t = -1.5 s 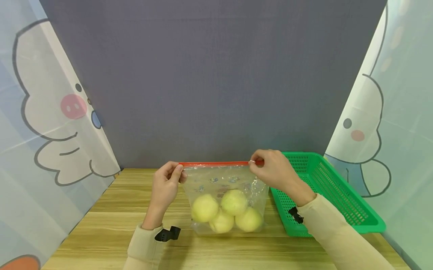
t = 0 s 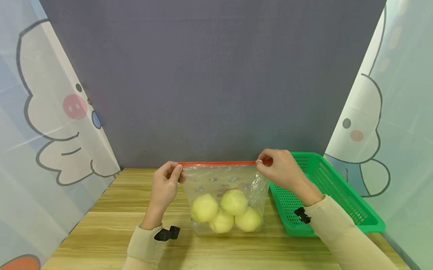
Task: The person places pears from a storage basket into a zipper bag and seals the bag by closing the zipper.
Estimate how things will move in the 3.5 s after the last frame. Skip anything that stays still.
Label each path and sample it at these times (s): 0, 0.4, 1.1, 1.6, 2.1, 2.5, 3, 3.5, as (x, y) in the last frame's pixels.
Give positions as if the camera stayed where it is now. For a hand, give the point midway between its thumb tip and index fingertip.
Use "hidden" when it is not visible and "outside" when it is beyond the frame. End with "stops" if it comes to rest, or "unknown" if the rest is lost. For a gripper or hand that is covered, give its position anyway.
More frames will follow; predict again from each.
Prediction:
left hand: (180, 171) (180, 171) (180, 171) (180, 171) (180, 171) (182, 170) (184, 162) unknown
right hand: (259, 166) (262, 166) (265, 166) (268, 165) (270, 166) (265, 167) (262, 158) unknown

